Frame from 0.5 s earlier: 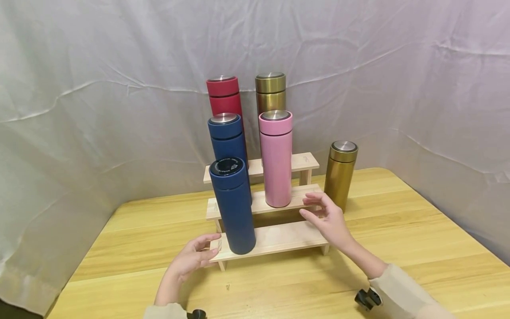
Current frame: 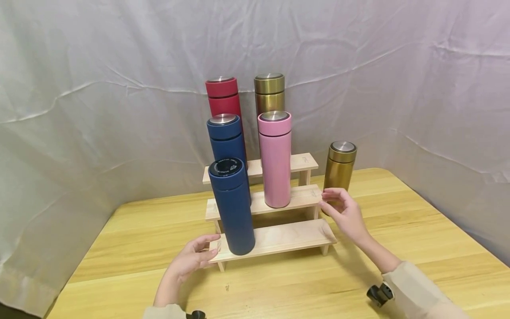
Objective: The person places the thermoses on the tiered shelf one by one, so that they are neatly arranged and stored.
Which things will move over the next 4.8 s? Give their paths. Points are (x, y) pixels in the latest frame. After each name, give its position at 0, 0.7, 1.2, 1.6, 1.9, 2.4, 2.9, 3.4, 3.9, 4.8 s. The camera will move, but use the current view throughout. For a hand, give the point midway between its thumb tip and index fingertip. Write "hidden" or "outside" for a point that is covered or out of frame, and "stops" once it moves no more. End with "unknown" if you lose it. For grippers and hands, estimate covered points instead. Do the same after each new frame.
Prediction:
gold thermos: (339, 178) (339, 178) (339, 178) (339, 178) (339, 178) (340, 180) (341, 184) (343, 184) (349, 181) (348, 185)
right hand: (323, 197) (342, 187) (351, 177) (348, 174) (346, 174) (343, 177) (343, 180) (348, 181) (352, 179) (351, 184)

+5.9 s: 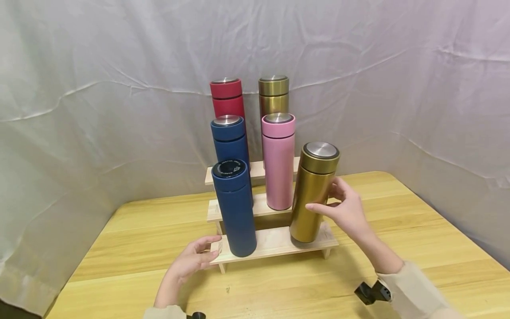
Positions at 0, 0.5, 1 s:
gold thermos: (312, 194) (295, 200) (288, 205)
right hand: (315, 192) (299, 199) (292, 205)

